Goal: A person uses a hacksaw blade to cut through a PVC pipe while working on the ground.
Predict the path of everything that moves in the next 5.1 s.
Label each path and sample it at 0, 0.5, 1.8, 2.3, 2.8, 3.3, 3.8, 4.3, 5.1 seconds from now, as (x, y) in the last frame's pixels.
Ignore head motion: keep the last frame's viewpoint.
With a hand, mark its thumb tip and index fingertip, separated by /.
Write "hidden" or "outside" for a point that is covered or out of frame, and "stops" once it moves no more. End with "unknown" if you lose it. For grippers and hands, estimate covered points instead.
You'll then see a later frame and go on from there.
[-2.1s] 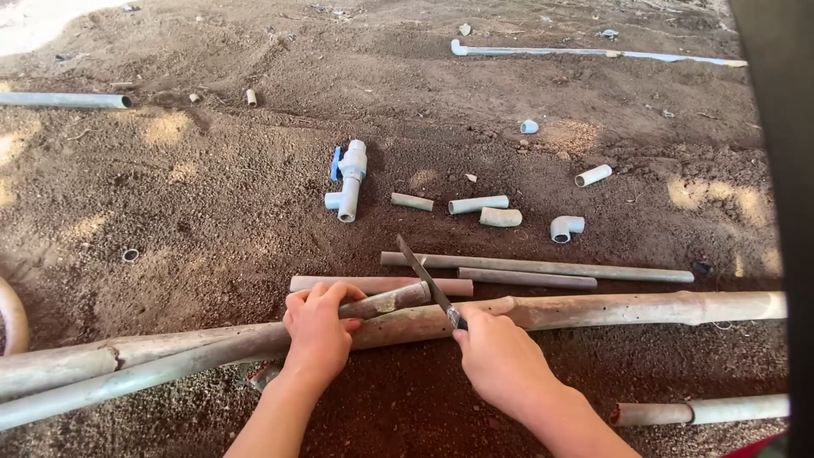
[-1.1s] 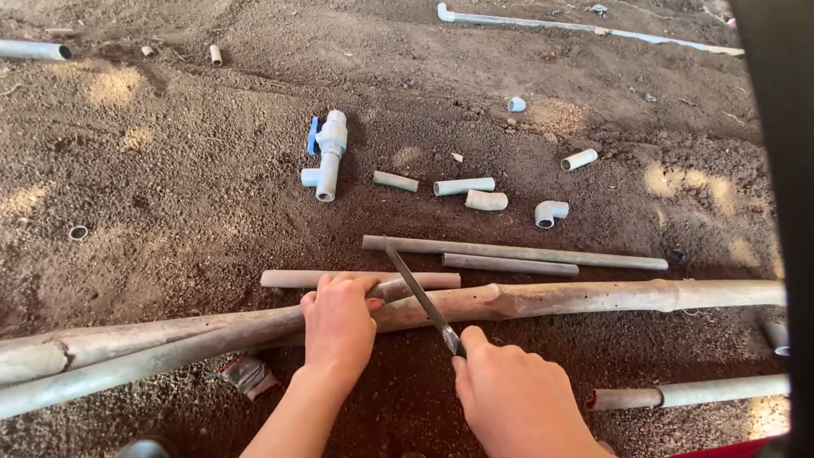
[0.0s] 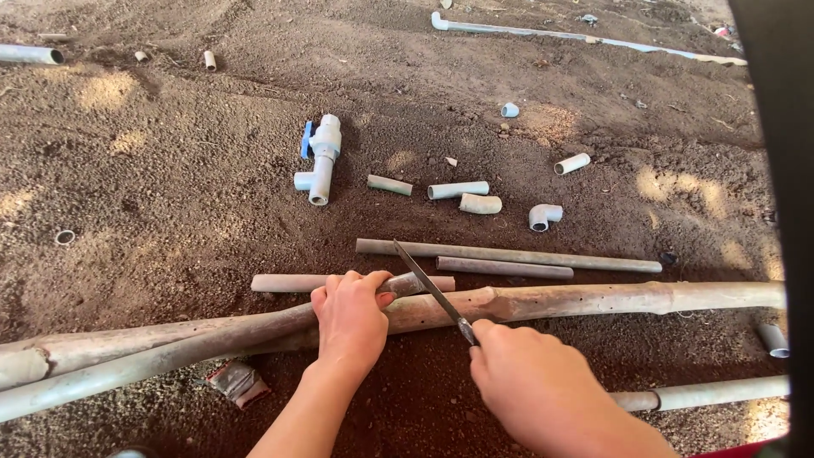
hacksaw blade with taped handle: (436, 293) (453, 304) (435, 293) (435, 291) (435, 297) (440, 296) (440, 288) (436, 277) (442, 298)
long weathered grey PVC pipe: (210, 343) (223, 340) (228, 341) (226, 342) (226, 339) (232, 342) (230, 342) (227, 343) (235, 346)
left hand: (382, 296)/(387, 281) (404, 291)/(393, 280) (398, 294)/(391, 286) (399, 300)/(395, 287) (396, 292)/(388, 284) (400, 297)/(393, 286) (400, 294)/(394, 286) (407, 302)/(401, 288) (403, 303)/(396, 289)
right hand: (481, 354)/(492, 365) (495, 372)/(500, 389) (469, 351)/(481, 369) (466, 348)/(477, 370) (467, 354)/(480, 380) (468, 355)/(477, 377) (470, 343)/(483, 373) (463, 331)/(469, 356) (476, 354)/(491, 381)

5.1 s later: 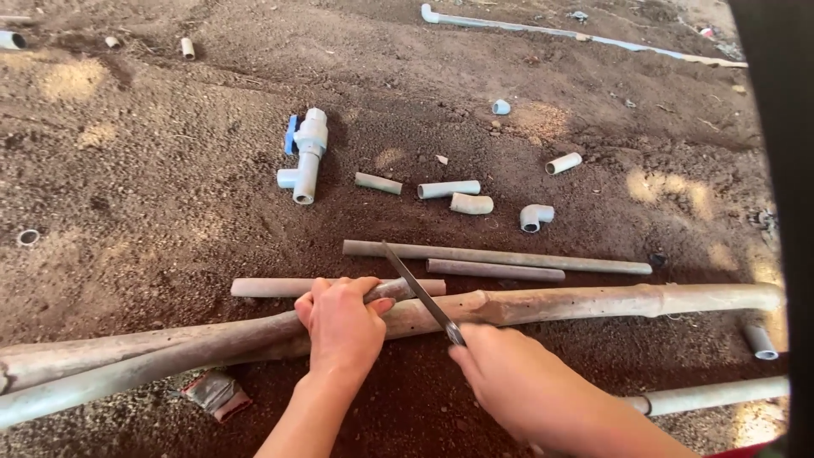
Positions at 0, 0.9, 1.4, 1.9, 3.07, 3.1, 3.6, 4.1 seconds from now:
hacksaw blade with taped handle: (425, 296) (434, 303) (429, 303) (429, 307) (424, 308) (420, 306) (414, 278) (419, 285)
long weathered grey PVC pipe: (203, 350) (206, 348) (204, 346) (205, 348) (211, 337) (214, 336) (207, 340) (207, 341)
left hand: (384, 301)/(377, 286) (382, 298)/(377, 284) (387, 291)/(378, 293) (392, 290)/(372, 283) (379, 282)/(377, 282) stops
right hand: (459, 354)/(475, 380) (471, 362)/(487, 385) (461, 358)/(476, 385) (456, 367)/(475, 400) (444, 363)/(464, 397) (438, 363)/(459, 398) (439, 321)/(448, 355) (444, 329)/(460, 363)

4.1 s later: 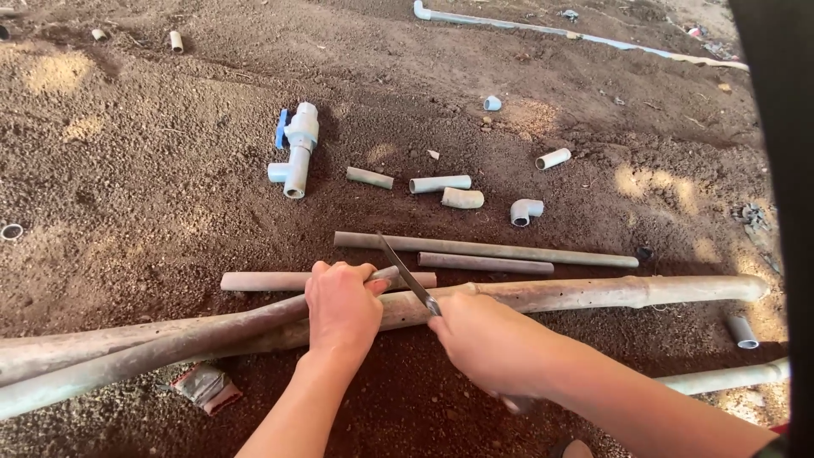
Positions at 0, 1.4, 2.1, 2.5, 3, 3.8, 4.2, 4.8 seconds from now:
hacksaw blade with taped handle: (413, 281) (415, 294) (408, 275) (418, 289) (422, 293) (440, 311) (432, 312) (398, 321)
long weathered grey PVC pipe: (200, 338) (199, 337) (201, 342) (203, 340) (211, 346) (213, 345) (210, 347) (163, 372)
left hand: (375, 283)/(378, 286) (369, 287)/(375, 284) (378, 286)/(377, 288) (377, 288)/(382, 287) (378, 292)/(381, 289) (385, 296)/(386, 291) (386, 294)/(382, 291) (343, 311)/(331, 299)
right hand: (439, 325)/(454, 359) (437, 350)/(455, 383) (433, 317)/(436, 341) (446, 337)/(462, 367) (445, 339)/(464, 366) (474, 370)/(485, 397) (463, 378)/(476, 395) (428, 385)/(439, 397)

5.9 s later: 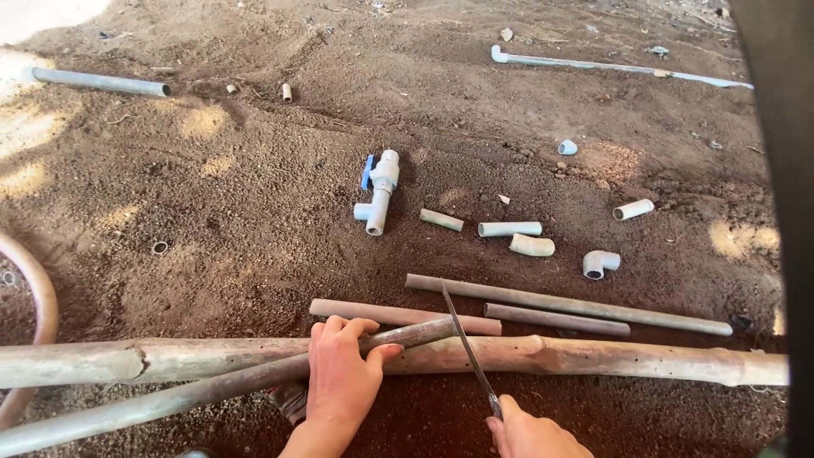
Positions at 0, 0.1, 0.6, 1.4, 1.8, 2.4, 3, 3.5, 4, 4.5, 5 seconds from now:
hacksaw blade with taped handle: (471, 352) (471, 352) (472, 351) (475, 340) (459, 346) (443, 355) (439, 347) (433, 340) (457, 363) (455, 371) (451, 315)
long weathered grey PVC pipe: (229, 385) (230, 384) (228, 383) (276, 390) (282, 389) (292, 392) (294, 392) (292, 394) (283, 400) (282, 395) (237, 345)
left hand: (391, 348)/(376, 334) (396, 347)/(370, 342) (396, 352)/(354, 353) (398, 356)/(355, 356) (412, 349)/(412, 321) (383, 364)/(394, 341) (385, 367)/(398, 342) (387, 364)/(397, 343) (392, 366)/(399, 345) (389, 362)/(399, 337) (399, 287)/(379, 276)
right hand: (494, 421)/(505, 433) (496, 419)/(506, 431) (495, 418)/(506, 429) (502, 403)/(508, 422) (490, 413)/(503, 425) (505, 443)/(470, 366) (488, 418)/(457, 356) (485, 414)/(448, 346) (510, 430)/(466, 364) (491, 448)/outside (481, 401)/(470, 410)

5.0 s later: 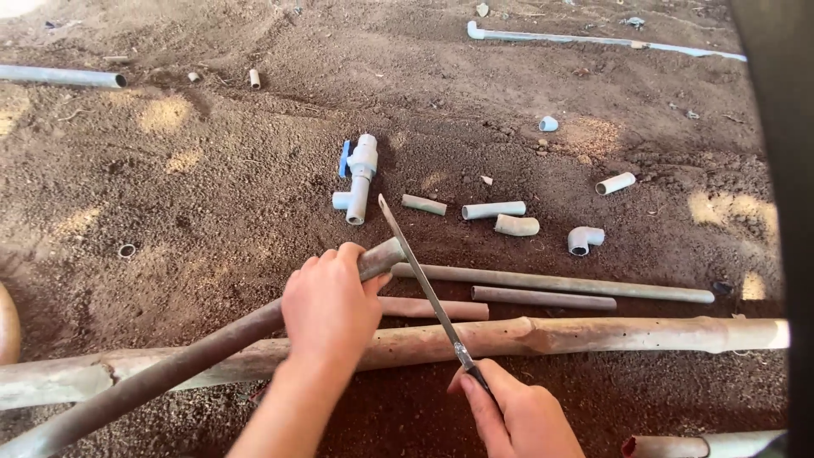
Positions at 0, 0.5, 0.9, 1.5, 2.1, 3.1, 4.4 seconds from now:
hacksaw blade with taped handle: (435, 302) (479, 187) (511, 285) (509, 301) (505, 290) (493, 277) (503, 296)
long weathered grey PVC pipe: (210, 350) (242, 385) (306, 404) (322, 406) (295, 406) (328, 406) (260, 408)
left hand: (379, 276)/(358, 267) (366, 347)/(367, 342) (413, 357)/(401, 355) (448, 398)/(446, 348) (453, 362)/(428, 355) outside outside
right hand: (469, 386)/(458, 396) (500, 308)/(488, 303) (502, 293)/(481, 307) (490, 325)/(483, 331) (490, 320)/(460, 308) (478, 307)/(474, 349) (503, 335)/(497, 363)

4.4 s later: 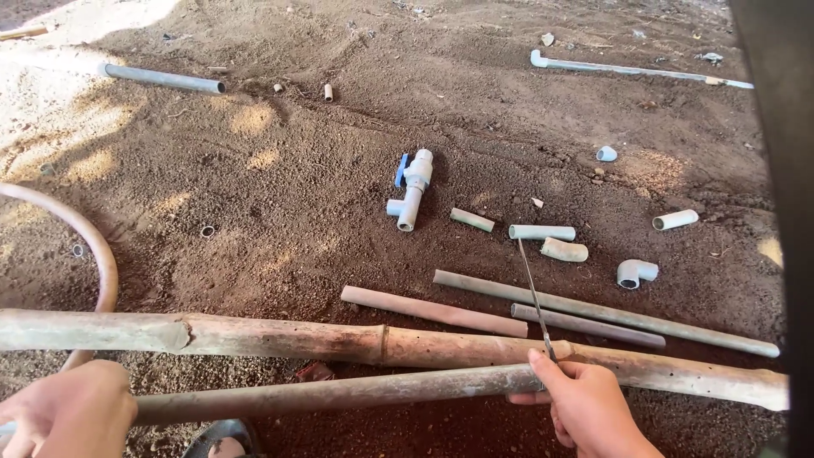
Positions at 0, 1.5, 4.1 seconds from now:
hacksaw blade with taped handle: (541, 318) (588, 305) (447, 294)
long weathered grey PVC pipe: (299, 396) (297, 389) (408, 300)
left hand: (10, 397)/(38, 428) (102, 408)/(119, 407) unknown
right hand: (537, 357)/(529, 385) (576, 337)/(562, 353) (505, 385)/(512, 345)

